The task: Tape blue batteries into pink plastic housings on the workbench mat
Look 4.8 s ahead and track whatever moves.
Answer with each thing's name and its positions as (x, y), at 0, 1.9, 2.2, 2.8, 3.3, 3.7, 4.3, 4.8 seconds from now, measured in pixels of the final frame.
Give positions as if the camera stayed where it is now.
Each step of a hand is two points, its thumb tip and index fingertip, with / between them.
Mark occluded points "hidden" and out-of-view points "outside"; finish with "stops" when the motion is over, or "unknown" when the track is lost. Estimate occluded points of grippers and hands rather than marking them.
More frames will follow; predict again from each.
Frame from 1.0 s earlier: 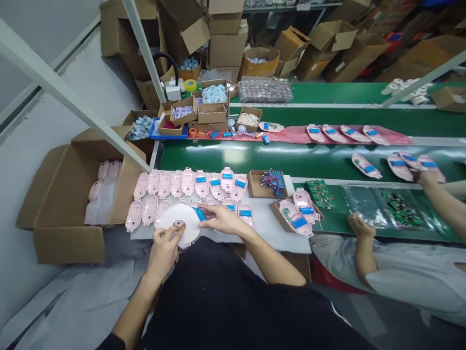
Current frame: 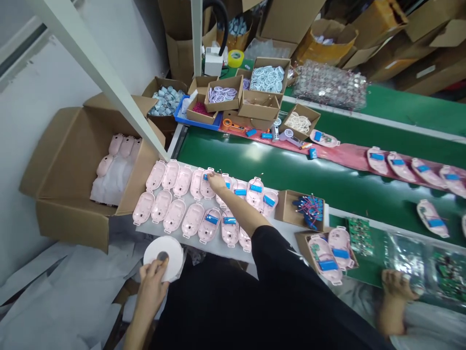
white tape roll: (163, 259) (169, 257) (170, 260) (192, 209) (243, 241) (250, 254) (239, 260) (225, 265)
blue battery: hidden hidden hidden hidden hidden (326, 272) (267, 259) (251, 257)
left hand: (159, 278)/(167, 260) (166, 276)/(173, 259) (169, 278)/(174, 261) (203, 226)/(197, 214) (252, 261)/(248, 252) (241, 268)/(253, 262) (225, 273)/(245, 267) (215, 273)/(229, 267)

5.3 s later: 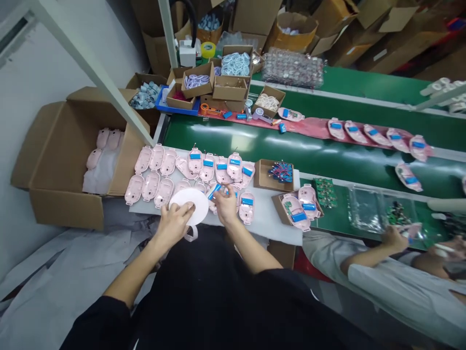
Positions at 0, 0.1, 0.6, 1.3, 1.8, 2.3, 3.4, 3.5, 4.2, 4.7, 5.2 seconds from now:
white tape roll: (189, 206) (175, 202) (115, 242) (118, 240) (115, 246) (117, 227) (180, 195) (185, 193) (196, 205) (192, 209) (143, 205)
blue battery: (214, 192) (207, 181) (183, 185) (178, 190) stops
blue battery: hidden hidden hidden hidden hidden hidden hidden hidden (245, 199) (212, 192) (179, 159)
left hand: (184, 224)/(193, 207) (176, 222)/(182, 206) (122, 255)/(122, 244) (122, 253)/(123, 242) (118, 258)/(119, 248) (128, 239)/(119, 229) unknown
right hand: (212, 191)/(218, 184) (205, 184)/(211, 180) (181, 188)/(181, 185) (181, 193)/(177, 190) (179, 189)/(183, 184) (179, 186)/(183, 181) (287, 182)/(288, 180) (292, 180)/(294, 179) (250, 208)/(240, 192) (208, 201)/(204, 191) (178, 161)/(178, 155)

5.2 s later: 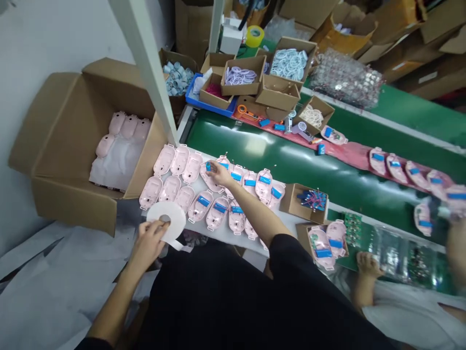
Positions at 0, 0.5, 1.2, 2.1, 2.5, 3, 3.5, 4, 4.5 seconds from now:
white tape roll: (166, 221) (154, 227) (163, 222) (167, 209) (158, 219) (210, 191) (233, 224) (217, 233) (210, 244)
blue battery: (209, 167) (208, 174) (206, 177) (201, 174) (208, 173) stops
blue battery: hidden hidden hidden hidden hidden hidden hidden (305, 238) (255, 258)
left hand: (163, 237)/(170, 225) (152, 241)/(157, 229) (163, 235)/(166, 224) (171, 228)/(173, 217) (165, 232)/(162, 220) (213, 214)/(218, 198) (238, 243)/(243, 231) (206, 248)/(219, 236) (193, 254)/(214, 248)
right hand: (208, 170)/(208, 162) (210, 178)/(204, 173) (206, 181)/(204, 174) (200, 176)/(201, 173) (203, 183)/(206, 174) (266, 225)/(264, 218) (330, 209)/(331, 209) (308, 241)/(292, 217) (239, 255)/(235, 237)

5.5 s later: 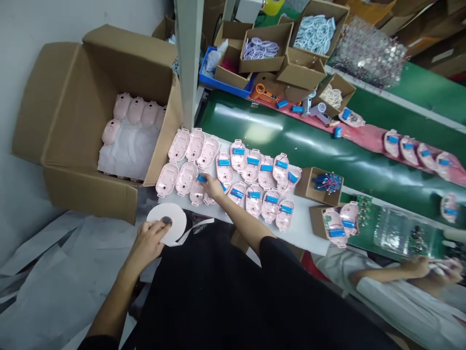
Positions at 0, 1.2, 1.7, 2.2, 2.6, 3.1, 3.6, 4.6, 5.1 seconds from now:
white tape roll: (167, 223) (215, 174) (260, 199) (284, 205) (244, 214) (192, 209) (170, 211) (144, 203) (144, 203)
blue battery: hidden hidden hidden hidden (308, 205) (214, 199) (214, 167) (208, 146) (207, 147)
left hand: (157, 238)/(170, 224) (225, 197)/(224, 181) (266, 218)/(270, 207) (284, 219)/(294, 209) (236, 229)/(249, 218) (177, 215)/(196, 214) (158, 218)/(173, 214) (145, 217)/(146, 208) (145, 216)/(147, 207)
right hand: (201, 182)/(202, 174) (268, 216)/(262, 216) (338, 187)/(337, 188) (345, 191)/(348, 189) (315, 207)/(302, 195) (213, 207)/(203, 191) (205, 172)/(207, 169) (212, 149)/(209, 144) (209, 151)/(205, 144)

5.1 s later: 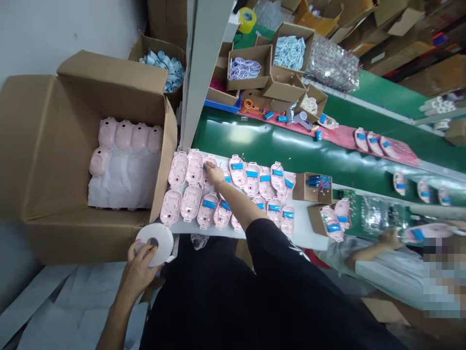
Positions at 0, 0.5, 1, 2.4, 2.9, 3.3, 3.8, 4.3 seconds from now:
white tape roll: (154, 244) (172, 232) (263, 199) (301, 227) (204, 216) (169, 225) (169, 222) (174, 221)
blue battery: hidden hidden hidden (328, 215) (252, 153) (196, 158) (194, 158) (193, 164)
left hand: (158, 259)/(158, 248) (183, 246)/(179, 232) (273, 224)/(273, 208) (292, 239)/(303, 230) (204, 234)/(212, 221) (167, 240)/(171, 229) (169, 237)/(171, 225) (174, 237)/(175, 223)
right hand: (210, 172)/(204, 164) (226, 175)/(226, 171) (328, 207)/(318, 203) (335, 228)/(306, 208) (255, 151)/(253, 146) (199, 163)/(194, 153) (201, 166)/(193, 162) (197, 168)/(191, 165)

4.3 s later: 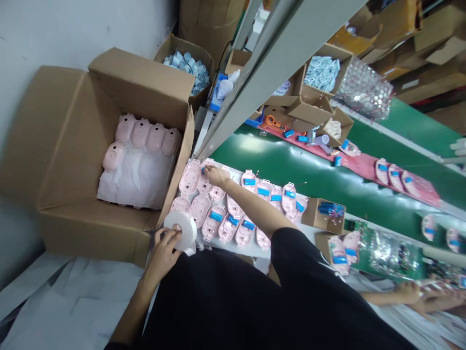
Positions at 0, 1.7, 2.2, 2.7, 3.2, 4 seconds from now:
white tape roll: (180, 229) hidden (324, 243) (278, 248) (279, 265) (217, 261)
blue battery: hidden (361, 217) (387, 256) (326, 257) (323, 257) (303, 227)
right hand: (210, 177)/(203, 173) (357, 215)/(358, 216) (394, 261)/(370, 247) (331, 276)/(311, 243) (328, 276)/(310, 247) (318, 237)/(291, 209)

